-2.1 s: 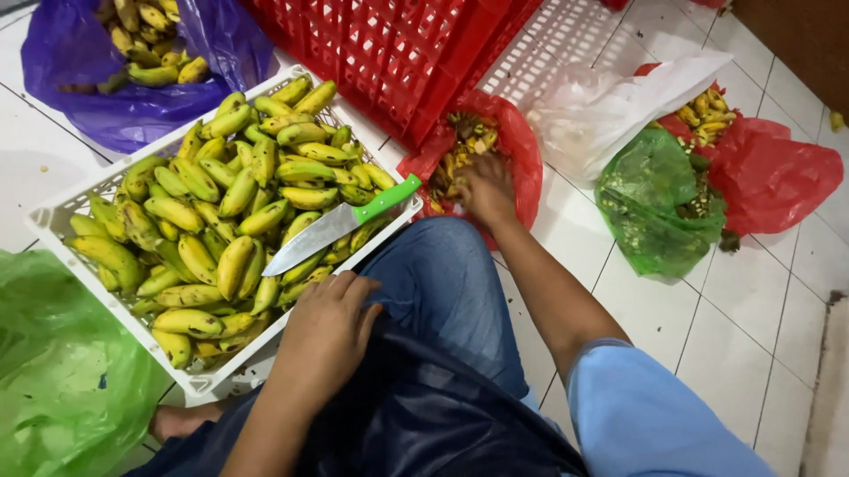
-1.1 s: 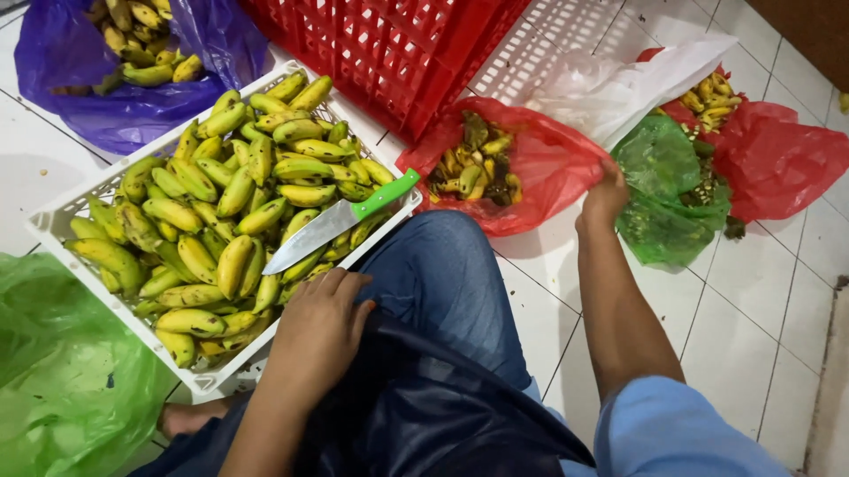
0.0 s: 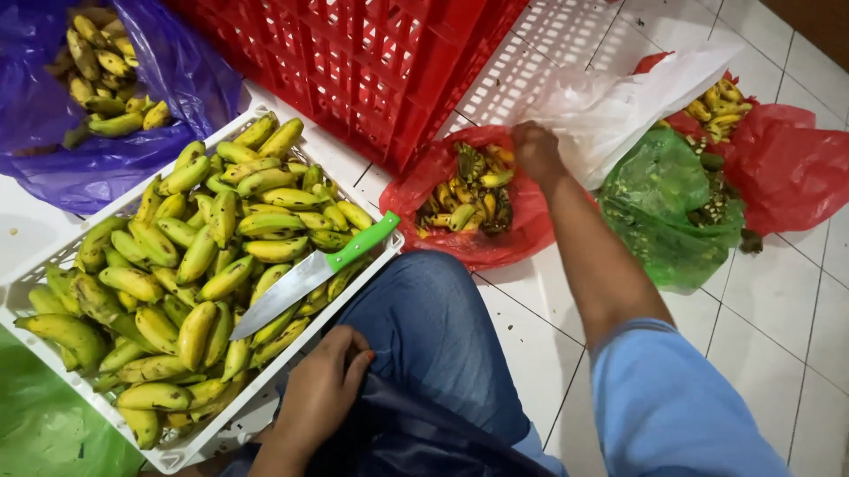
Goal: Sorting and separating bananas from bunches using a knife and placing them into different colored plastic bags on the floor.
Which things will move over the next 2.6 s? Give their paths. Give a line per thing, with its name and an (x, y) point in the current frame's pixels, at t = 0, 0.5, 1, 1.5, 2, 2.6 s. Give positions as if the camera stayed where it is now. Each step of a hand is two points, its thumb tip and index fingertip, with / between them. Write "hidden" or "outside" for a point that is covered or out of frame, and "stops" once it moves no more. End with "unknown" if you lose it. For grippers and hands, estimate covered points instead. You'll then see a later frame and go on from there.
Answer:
knife with green handle: (318, 270) (318, 270) (318, 270) (318, 270) (297, 284) (162, 342)
red plastic bag of banana scraps: (475, 199) (484, 189) (480, 171) (495, 195) stops
left hand: (367, 360)/(364, 357) (373, 356)/(367, 351) (369, 357)/(362, 349) (325, 385)/(314, 382) outside outside
right hand: (518, 146)/(510, 140) (556, 111)/(547, 108) (452, 244)/(440, 233) (407, 229)/(387, 222) (349, 270)/(326, 247) (237, 376)/(232, 343)

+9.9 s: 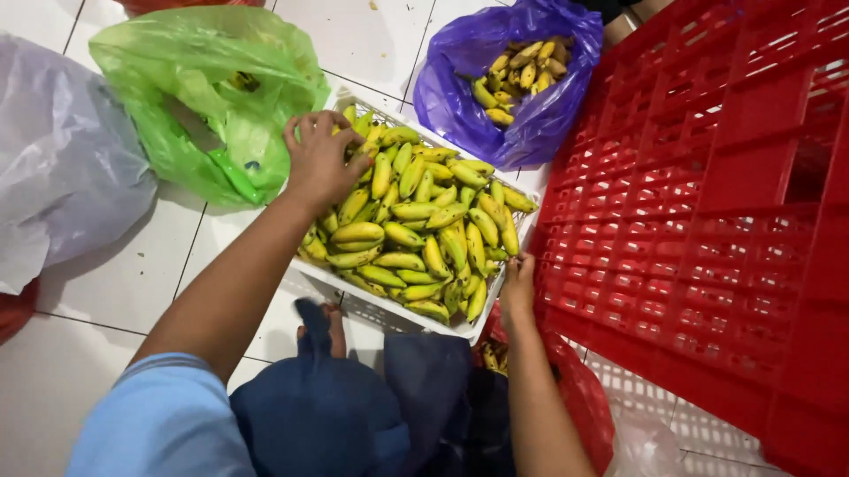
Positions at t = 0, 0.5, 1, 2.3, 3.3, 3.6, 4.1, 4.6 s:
white crate of bananas: (405, 219) (404, 218) (402, 226) (398, 222) (399, 211) (400, 212) (391, 223) (393, 234)
small yellow-green banana: hidden (332, 137) outside (6, 146) hidden hidden hidden hidden
left hand: (367, 160)/(358, 146) (351, 141)/(339, 129) outside (39, 157)/outside (299, 159)/(300, 176) (305, 161)/(309, 176) (286, 172)/(291, 187) (294, 180)/(301, 200)
right hand: (518, 259)/(517, 252) (520, 257)/(519, 249) (515, 265)/(513, 258) (513, 260)/(508, 254) (515, 246)/(506, 247) (518, 246)/(509, 247) (506, 253)/(502, 249) (491, 256)/(493, 254)

